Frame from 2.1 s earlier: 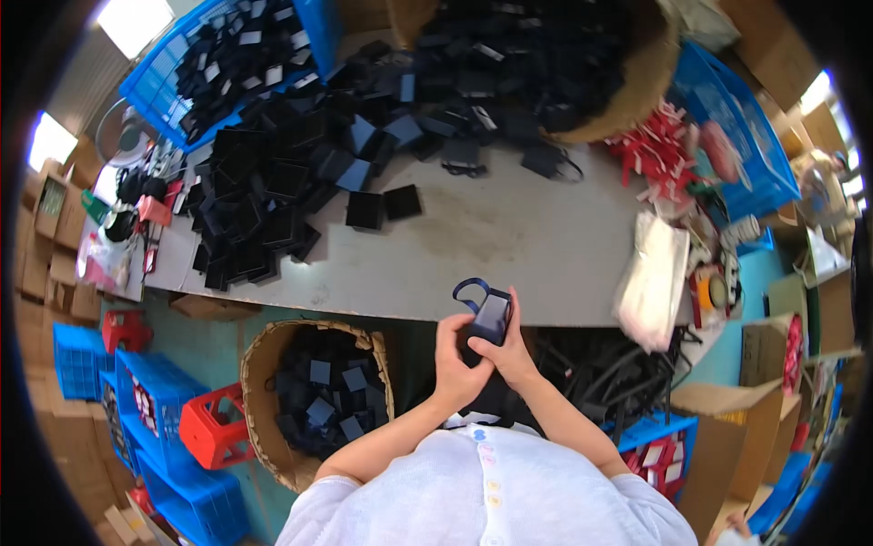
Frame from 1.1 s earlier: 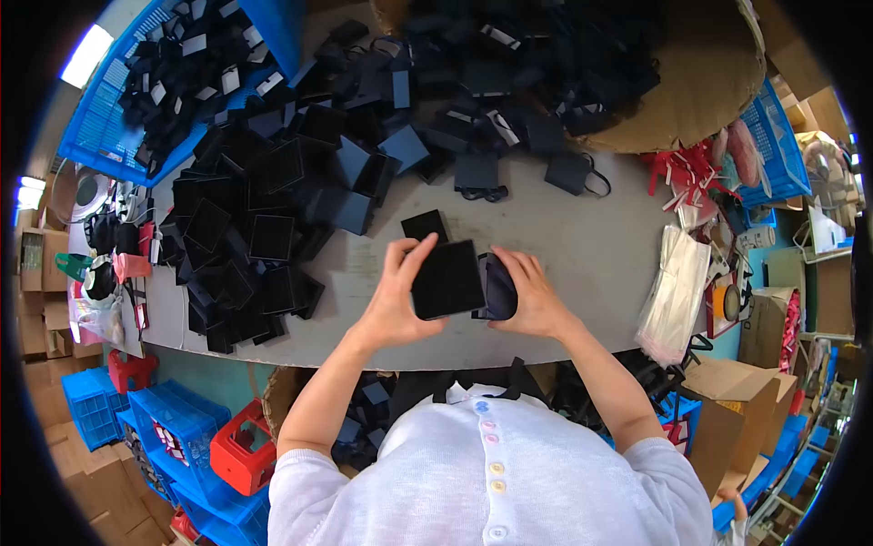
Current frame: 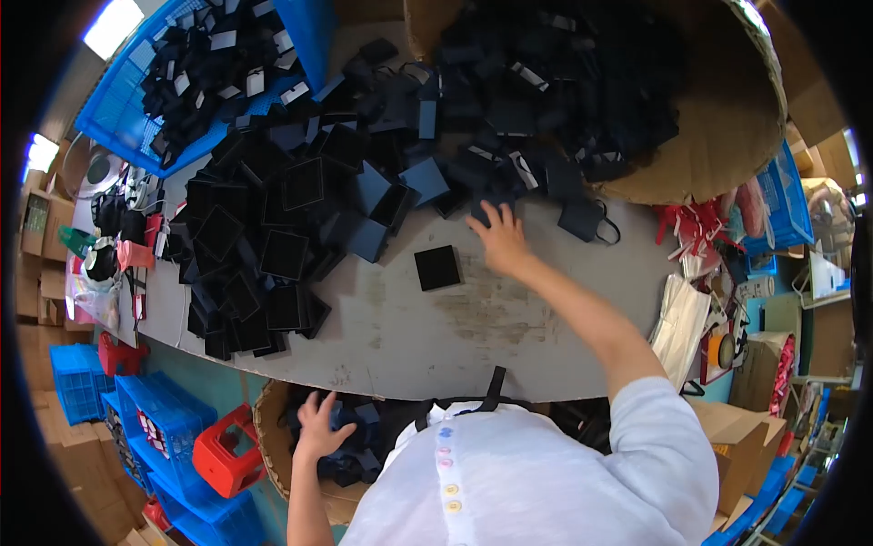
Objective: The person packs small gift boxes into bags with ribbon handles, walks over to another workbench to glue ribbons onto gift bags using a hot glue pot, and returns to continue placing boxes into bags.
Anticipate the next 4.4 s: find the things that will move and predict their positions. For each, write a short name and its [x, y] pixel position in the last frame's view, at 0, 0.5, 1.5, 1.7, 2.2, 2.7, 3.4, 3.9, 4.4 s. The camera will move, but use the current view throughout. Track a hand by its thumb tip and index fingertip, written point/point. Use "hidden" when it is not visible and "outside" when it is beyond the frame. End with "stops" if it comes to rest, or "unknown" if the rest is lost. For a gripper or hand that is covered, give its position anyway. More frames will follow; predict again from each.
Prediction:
navy gift bag with ribbon handles: [488, 213] [453, 316] [405, 328] [447, 283] [461, 285] [458, 320] hidden hidden hidden
small black gift box: hidden hidden hidden [273, 324] [327, 338] [402, 369] hidden hidden hidden
navy gift bag with ribbon handles: [581, 218] [581, 218] [581, 218] [581, 218] [581, 218] [581, 218] [572, 212] [463, 294] [409, 328]
left hand: [346, 426]/[334, 396] [442, 350]/[406, 304] [405, 387]/[329, 363] [337, 340]/[288, 331] [356, 355]/[307, 324] [415, 393]/[392, 335] [365, 419]/[348, 403] [488, 366]/[468, 336] [432, 357]/[371, 325]
right hand: [492, 247]/[475, 222] [454, 309]/[426, 296] [371, 318]/[365, 337] [417, 269]/[419, 262] [451, 262]/[450, 262] [444, 297]/[442, 296] [570, 235]/[582, 185] [484, 312]/[478, 259] [460, 312]/[442, 275]

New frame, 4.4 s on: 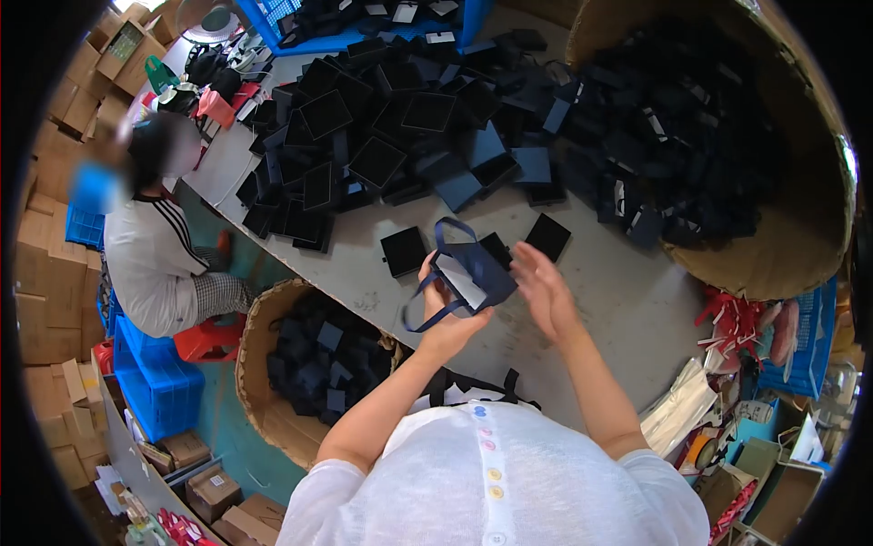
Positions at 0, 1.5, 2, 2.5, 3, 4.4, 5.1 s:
navy gift bag with ribbon handles: [473, 277] [482, 302] hidden hidden hidden hidden hidden
small black gift box: [404, 251] [449, 295] hidden hidden hidden hidden hidden
navy gift bag with ribbon handles: hidden [644, 216] [606, 187] [497, 267] [435, 300] [458, 297] [472, 291]
small black gift box: hidden hidden hidden hidden hidden [378, 260] [413, 290]
left hand: [490, 309]/[445, 255] [469, 313]/[462, 252] [362, 342]/[345, 317] [528, 301]/[491, 232] [491, 317]/[436, 253] [389, 281]/[362, 243] [420, 328]/[408, 255]
right hand: [535, 280]/[527, 244] [495, 274]/[497, 273] [599, 200]/[625, 182] [523, 261]/[540, 243] [480, 250]/[464, 262] [498, 256]/[480, 265] [500, 255]/[491, 263]

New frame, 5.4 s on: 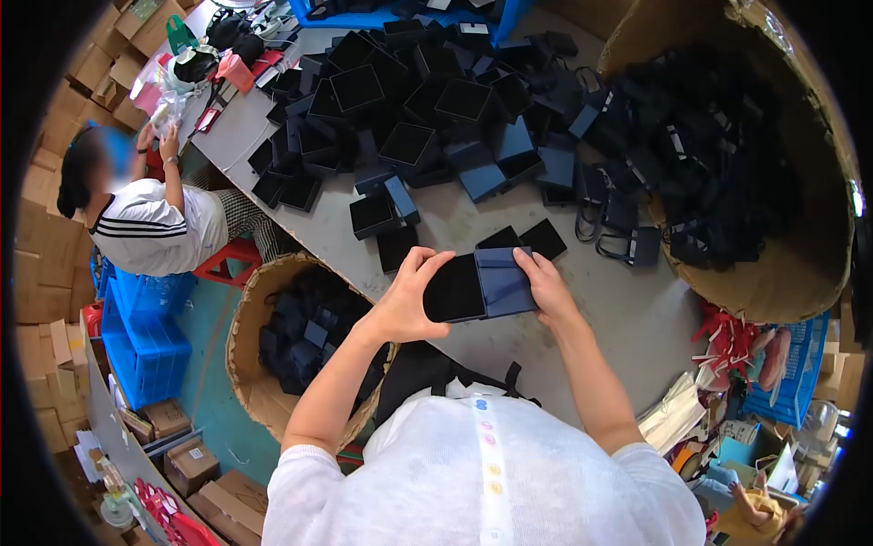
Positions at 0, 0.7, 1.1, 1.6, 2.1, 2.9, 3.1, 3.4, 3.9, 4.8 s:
navy gift bag with ribbon handles: [621, 210] [621, 210] [603, 216] [562, 270] [500, 292] [525, 259] [530, 263] [541, 263] [515, 258] [450, 292]
small black gift box: [371, 214] [371, 214] [371, 214] [371, 214] [371, 214] [380, 210] [388, 215] [358, 222] [345, 225] hidden
left hand: [448, 324]/[456, 256] [357, 331]/[351, 305] [410, 335]/[402, 312] [547, 293]/[537, 262] [524, 323]/[502, 259] [384, 212]/[352, 200] [372, 218]/[352, 217] [343, 215]/[339, 210] [358, 244]/[324, 212] [456, 293]/[448, 255]
right hand: [524, 247]/[513, 257] [540, 245]/[545, 220] [608, 237]/[614, 188] [568, 278]/[591, 223] [514, 259]/[505, 242] [549, 233]/[524, 242] [552, 240]/[532, 249] [561, 242]/[542, 248] [539, 231]/[517, 240] [454, 279]/[463, 265]

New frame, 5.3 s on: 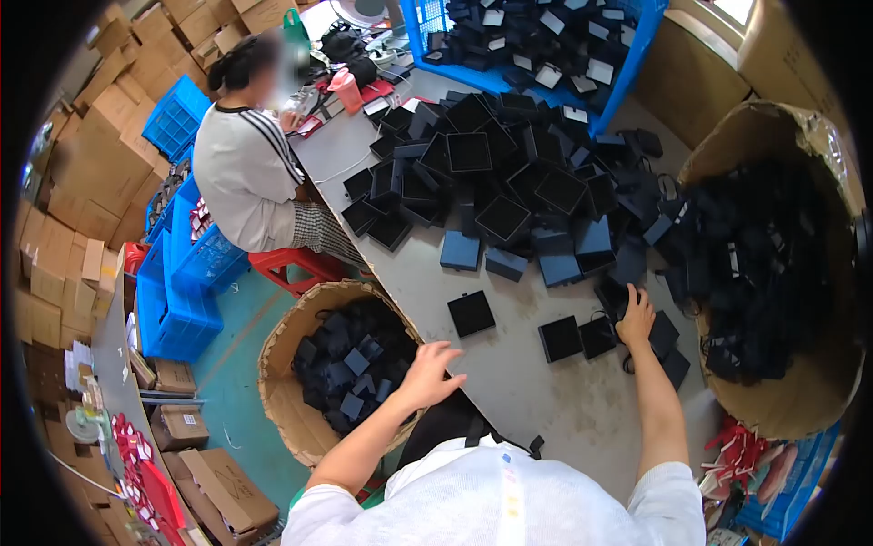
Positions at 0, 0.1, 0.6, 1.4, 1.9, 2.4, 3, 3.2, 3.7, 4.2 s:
small black gift box: [471, 314] [471, 314] [471, 314] [471, 314] [478, 309] [503, 334] [496, 331] [487, 343] stops
navy gift bag with ribbon handles: [617, 300] [624, 314] [546, 366] [593, 354] [587, 365] [604, 380] [566, 397] [561, 405] stops
left hand: [465, 379]/[461, 351] [481, 381]/[480, 351] [554, 396]/[551, 334] [490, 368]/[490, 331] [458, 325]/[498, 295] [491, 360]/[506, 297] [493, 359]/[497, 309] [488, 366]/[493, 328] [488, 366]/[499, 344] [499, 347]/[501, 338]
right hand: [628, 323]/[634, 287] [632, 318]/[642, 287] [566, 339]/[564, 325] [619, 333]/[600, 333] [613, 342]/[598, 341] [633, 360]/[620, 359] [581, 370]/[578, 364] [576, 380]/[576, 375] unknown

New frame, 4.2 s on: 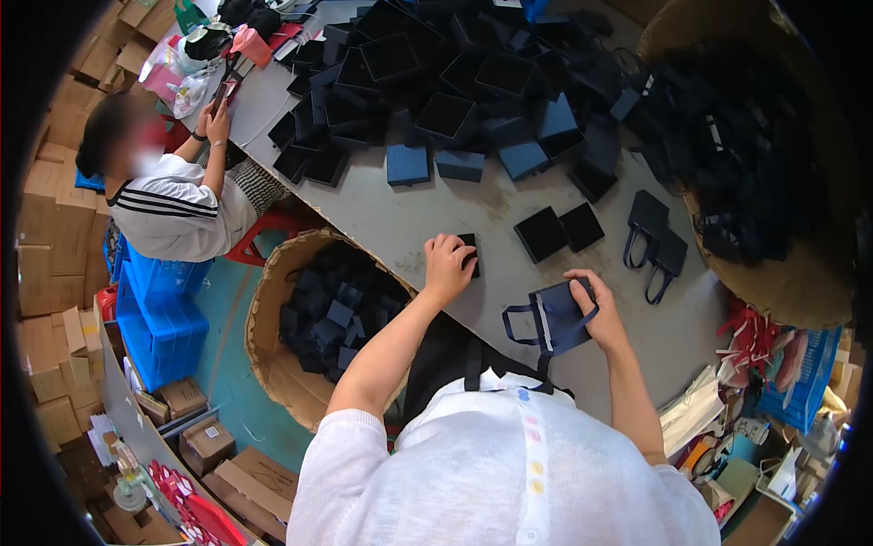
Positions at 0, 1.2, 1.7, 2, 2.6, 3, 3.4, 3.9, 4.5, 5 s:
small black gift box: [464, 255] [476, 249] [493, 281] [495, 286] hidden hidden hidden hidden hidden hidden
navy gift bag with ribbon handles: [561, 317] [568, 284] [548, 280] [540, 284] [462, 305] hidden hidden hidden hidden hidden
navy gift bag with ribbon handles: [648, 213] [648, 213] [648, 213] [648, 213] [648, 213] [648, 213] [648, 213] [649, 214] [581, 262] [552, 274]
small black gift box: hidden hidden hidden hidden hidden hidden [595, 177] [499, 236] [437, 228] [437, 228]
left hand: [475, 260]/[475, 249] [475, 278]/[462, 224] [484, 314]/[491, 252] [488, 317]/[488, 257] [466, 310]/[460, 267] [430, 317]/[422, 292] [491, 289]/[487, 257] [498, 225]/[492, 212] [570, 294]/[578, 229] [549, 306]/[534, 240]
right hand: [575, 284]/[573, 280] [588, 256]/[583, 258] [562, 249]/[561, 250] [551, 253]/[547, 256] [468, 317]/[473, 278] [588, 167]/[614, 133] [593, 172]/[601, 154] [626, 227]/[635, 200] [595, 256]/[580, 242] [585, 220]/[572, 225]

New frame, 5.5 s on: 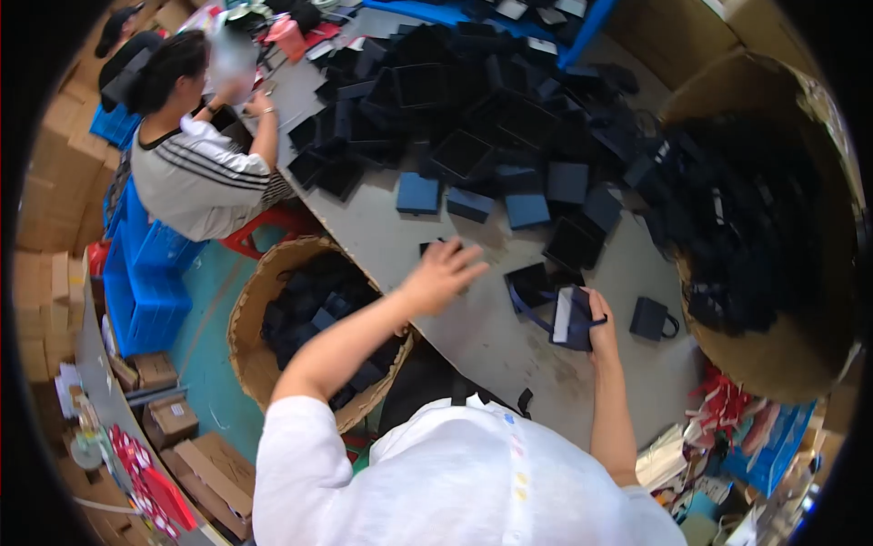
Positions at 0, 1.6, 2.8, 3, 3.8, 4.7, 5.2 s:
navy gift bag with ribbon handles: [648, 318] hidden [503, 306] [504, 306] [538, 301] [544, 307] [548, 329]
small navy gift box with black lining: [417, 194] hidden hidden hidden hidden [469, 269] [501, 289]

